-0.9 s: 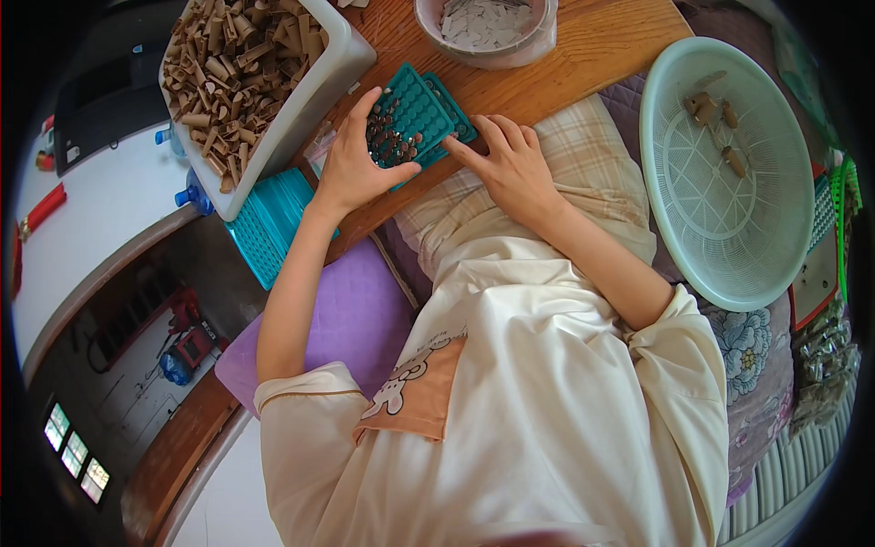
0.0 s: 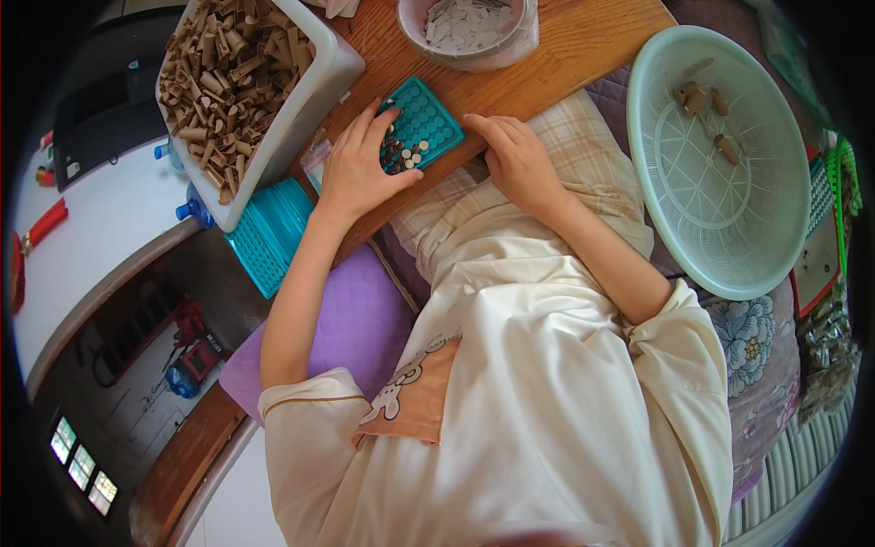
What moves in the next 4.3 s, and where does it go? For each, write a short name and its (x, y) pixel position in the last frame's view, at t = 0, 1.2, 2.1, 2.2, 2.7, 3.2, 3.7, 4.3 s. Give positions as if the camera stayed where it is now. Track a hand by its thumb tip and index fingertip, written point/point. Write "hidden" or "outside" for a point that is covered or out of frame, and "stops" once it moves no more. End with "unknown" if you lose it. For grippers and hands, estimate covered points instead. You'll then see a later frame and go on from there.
teal sorting tray with loose metal buttons: (410, 130) (410, 131) (377, 133) (371, 133) (325, 184) (306, 186) (278, 190) (261, 196)
left hand: (413, 172)/(396, 111) (414, 172)/(398, 106) (382, 169)/(362, 105) (373, 173)/(353, 107) (331, 226)/(314, 156) (308, 231)/(291, 160) (276, 237)/(256, 166) (264, 235)/(238, 159)

